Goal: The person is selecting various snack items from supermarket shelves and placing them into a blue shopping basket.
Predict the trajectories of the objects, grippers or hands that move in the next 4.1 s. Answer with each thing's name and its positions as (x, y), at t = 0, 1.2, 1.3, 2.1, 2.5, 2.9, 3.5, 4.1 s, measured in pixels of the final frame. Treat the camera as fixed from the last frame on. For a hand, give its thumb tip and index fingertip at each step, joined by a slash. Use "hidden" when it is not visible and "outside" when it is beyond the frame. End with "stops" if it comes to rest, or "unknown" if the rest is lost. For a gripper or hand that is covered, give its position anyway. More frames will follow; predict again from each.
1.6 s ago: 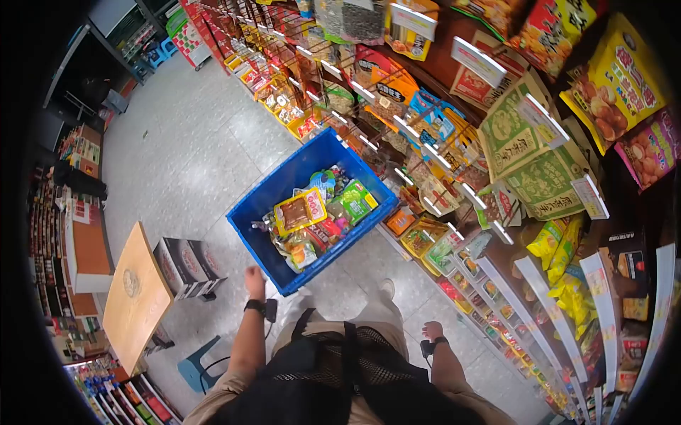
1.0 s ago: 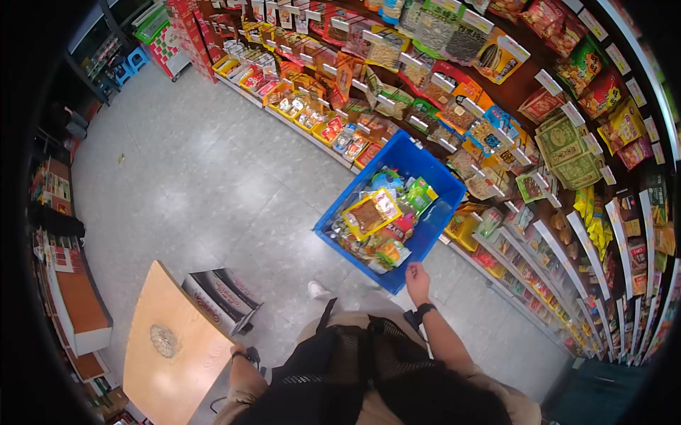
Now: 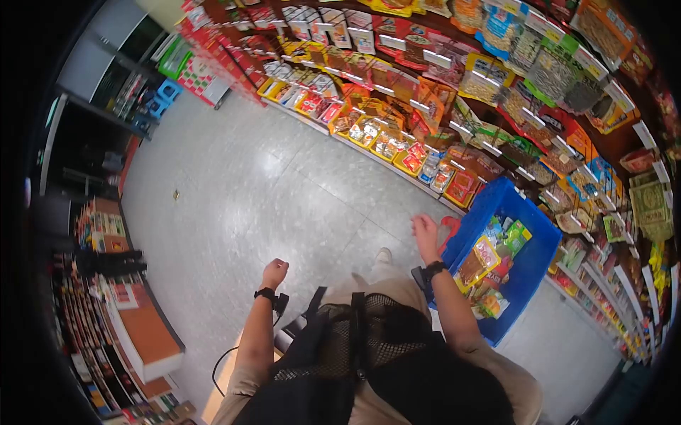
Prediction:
orange snack bag: (434, 102) hidden hidden (381, 148) (419, 229) (427, 308) (465, 274) (465, 274)
left hand: (288, 263)/(287, 266) (420, 90)/(423, 86) (420, 91)/(424, 87) (378, 112)/(381, 117) (413, 215)/(424, 229) (408, 328)/(416, 320) (446, 319)/(444, 309) (378, 363)/(371, 362)
right hand: (417, 218)/(414, 220) (435, 92)/(439, 96) (434, 97)/(436, 101) (416, 135)/(407, 136) (479, 210)/(471, 200) (431, 336)/(441, 329) (484, 350)/(481, 343) (517, 382)/(515, 383)

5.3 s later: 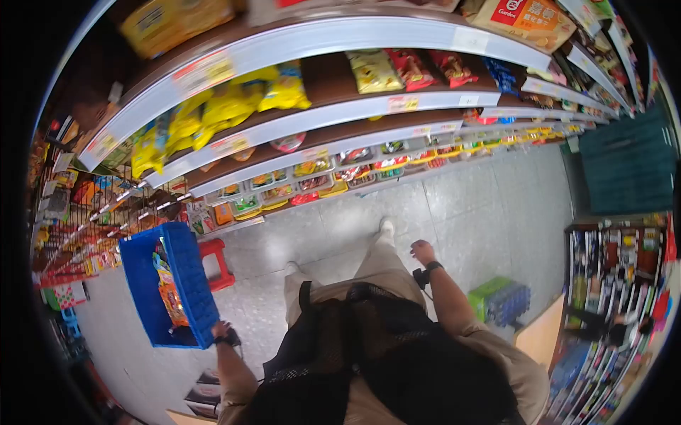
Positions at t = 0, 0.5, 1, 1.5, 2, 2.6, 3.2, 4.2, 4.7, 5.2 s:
small blue cookie packet: hidden hidden hidden hidden hidden (534, 96) (539, 178) (393, 330) (226, 350) (189, 350)
left hand: (222, 315)/(223, 313) (426, 214)/(424, 215) (365, 282)/(362, 282) (430, 230)/(430, 230) (534, 114)/(533, 108) (535, 105)/(532, 95) (538, 184)/(531, 181) (400, 340)/(391, 338) (232, 363)/(232, 360) (190, 359)/(191, 357)
right hand: (412, 245)/(411, 247) (457, 207)/(455, 209) (500, 245)/(498, 250) (527, 195)/(524, 195) (546, 147)/(544, 144) (540, 110)/(535, 98) (547, 176)/(539, 167) (400, 316)/(390, 315) (228, 333)/(228, 332) (189, 343)/(186, 339)

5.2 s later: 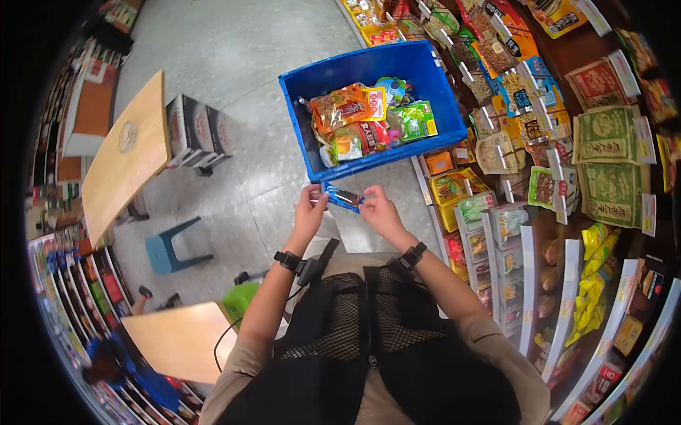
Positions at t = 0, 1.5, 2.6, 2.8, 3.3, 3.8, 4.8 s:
left hand: (327, 197)/(322, 190) (186, 187)/(183, 186) (207, 67)/(208, 69) (203, 48)/(205, 52) outside outside outside
right hand: (362, 206)/(364, 197) (306, 262)/(309, 260) (303, 42)/(299, 47) (312, 54)/(315, 60) outside outside outside

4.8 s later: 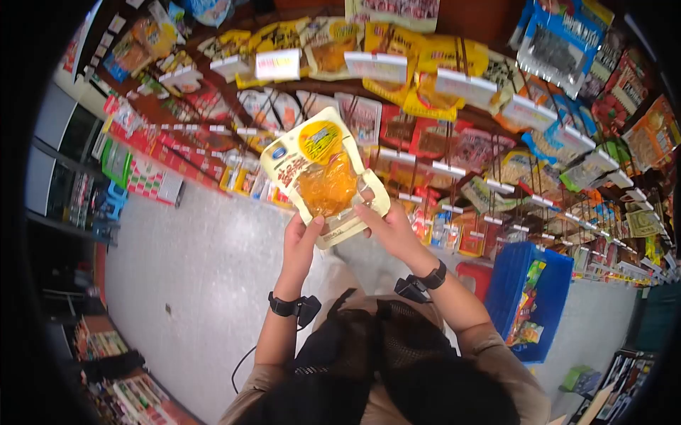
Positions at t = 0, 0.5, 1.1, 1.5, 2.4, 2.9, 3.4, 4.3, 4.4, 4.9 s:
cream pouch with orange meat snack: (325, 177) (385, 299) (444, 369) (493, 364) (537, 302) (537, 302) (537, 302) hidden hidden hidden
left hand: (319, 218)/(323, 207) (376, 334)/(379, 336) (434, 399)/(437, 396) (491, 394)/(494, 388) (524, 363)/(525, 359) (500, 407)/(499, 406) (541, 391)/(539, 390) (578, 376)/(575, 375) (577, 374)/(575, 372) (595, 368)/(593, 370)
right hand: (360, 209)/(356, 210) (410, 339)/(407, 339) (460, 410)/(457, 405) (504, 394)/(502, 389) (546, 351)/(542, 350) (586, 350)/(583, 352) (596, 341)/(595, 341) (616, 316)/(614, 317) (617, 317)/(615, 319) (630, 316)/(629, 317)

